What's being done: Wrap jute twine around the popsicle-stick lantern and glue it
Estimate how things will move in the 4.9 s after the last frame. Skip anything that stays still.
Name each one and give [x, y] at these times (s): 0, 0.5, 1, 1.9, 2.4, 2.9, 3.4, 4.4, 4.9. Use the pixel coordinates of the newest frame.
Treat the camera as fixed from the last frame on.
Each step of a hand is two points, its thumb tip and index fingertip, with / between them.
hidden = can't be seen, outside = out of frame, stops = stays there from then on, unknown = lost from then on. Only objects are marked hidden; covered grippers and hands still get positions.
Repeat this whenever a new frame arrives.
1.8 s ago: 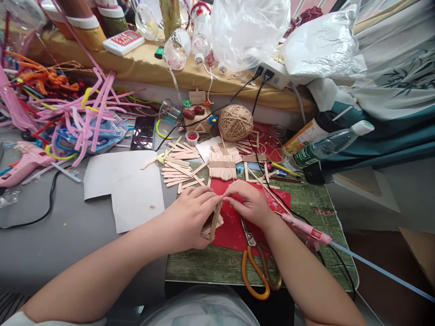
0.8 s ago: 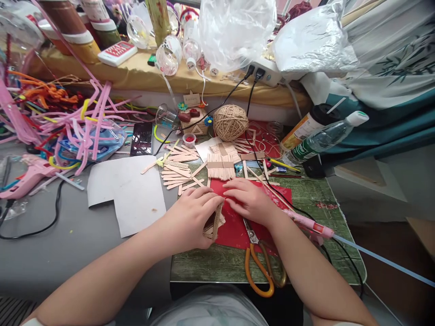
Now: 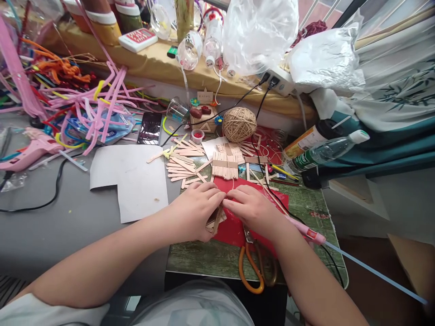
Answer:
pink hot glue gun: [304, 231] [304, 231] [304, 231] [304, 231] [304, 231] [304, 231] [304, 231] [304, 213] [295, 214]
right hand: [228, 207]/[222, 206] [231, 208]/[218, 206] [224, 229]/[214, 226] [228, 236]/[219, 231] [234, 214]/[225, 204] [256, 229]/[255, 232] [285, 247]/[282, 251] [303, 226]/[313, 224] [296, 232]/[296, 220]

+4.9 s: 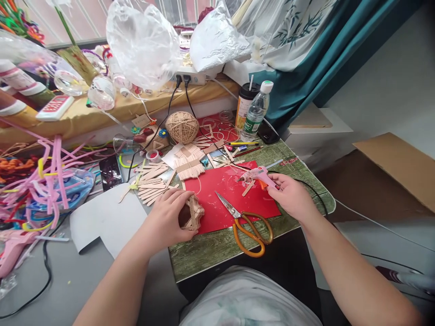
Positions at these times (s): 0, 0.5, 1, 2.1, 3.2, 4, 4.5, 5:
pink hot glue gun: [259, 176] [235, 190] [225, 195] [224, 196] [225, 200] [227, 214] stops
left hand: [190, 225]/[194, 195] [193, 228]/[198, 196] [196, 229]/[199, 196] stops
right hand: [265, 190]/[262, 179] [240, 203]/[237, 194] [228, 211]/[227, 206] [228, 211]/[229, 212] [230, 214]/[222, 210] [231, 228]/[217, 224] [232, 231]/[224, 230] [233, 230]/[223, 229]

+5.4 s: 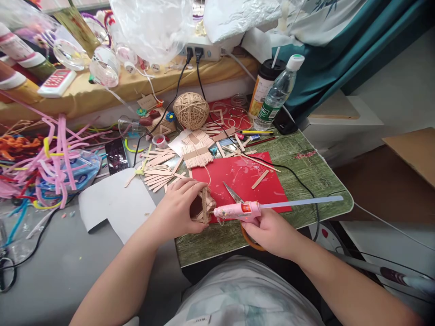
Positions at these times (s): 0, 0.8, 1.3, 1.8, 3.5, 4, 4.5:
pink hot glue gun: [238, 211] [238, 213] [238, 213] [250, 206] [259, 179] [269, 177] [271, 179]
left hand: [203, 221]/[208, 186] [203, 221]/[208, 187] [204, 221]/[208, 187] [204, 221]/[210, 186] [195, 217]/[197, 180] [200, 221]/[205, 187] [199, 220]/[198, 182]
right hand: [241, 227]/[225, 219] [238, 223]/[221, 212] [235, 222]/[222, 214] [243, 217]/[232, 208] [257, 186]/[250, 176] [269, 182]/[260, 175] [295, 208]/[297, 208]

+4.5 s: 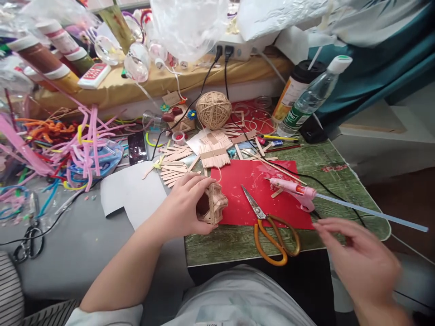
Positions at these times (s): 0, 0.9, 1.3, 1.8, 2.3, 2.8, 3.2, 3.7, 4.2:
popsicle-stick lantern: [212, 204] [218, 208] [217, 206] [212, 205] [217, 190] [217, 190] [204, 182] [205, 195] [217, 197]
jute twine strand: [220, 175] [220, 175] [220, 175] [218, 176] [231, 171] [226, 172] [228, 172] [238, 177] [242, 165]
left hand: [213, 222]/[217, 182] [217, 231]/[223, 186] [214, 224]/[225, 186] [211, 221]/[223, 183] [214, 213]/[223, 183] [215, 209]/[219, 179] [214, 203]/[194, 170] [196, 204]/[188, 194] [215, 218]/[212, 206]
right hand: [322, 225]/[325, 226] [247, 188]/[234, 174] [238, 185]/[220, 171] [227, 180]/[216, 178] [236, 173]/[229, 171] [232, 177]/[224, 177] [235, 180]/[226, 177] [242, 185]/[237, 176] [243, 189]/[238, 183]

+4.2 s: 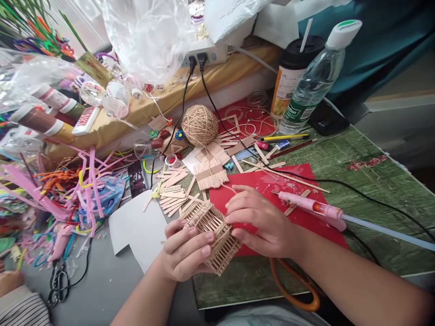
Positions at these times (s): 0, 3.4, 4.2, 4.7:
left hand: [211, 265]/[205, 251] [212, 277]/[182, 216] [175, 232]/[209, 207] [190, 236]/[207, 199]
right hand: [235, 231]/[227, 227] [239, 217]/[231, 203] [236, 217]/[230, 209] [230, 214]/[229, 211]

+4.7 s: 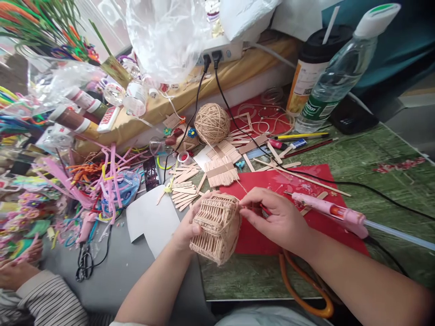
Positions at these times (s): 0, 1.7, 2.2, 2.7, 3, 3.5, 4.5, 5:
popsicle-stick lantern: [215, 227] [201, 218] [203, 219] [205, 220] [221, 231] [224, 230] [225, 227] [229, 230]
jute twine strand: [241, 203] [240, 194] [237, 196] [242, 194] [241, 200] [245, 201] [247, 193] [247, 193]
left hand: [201, 228]/[218, 196] [173, 212]/[205, 192] unknown
right hand: [241, 211]/[239, 208] [248, 208]/[240, 199] [246, 208]/[239, 204] [245, 203]/[236, 190] [247, 202]/[240, 203] [249, 202]/[247, 206] [262, 226]/[254, 219] [344, 242]/[365, 222]

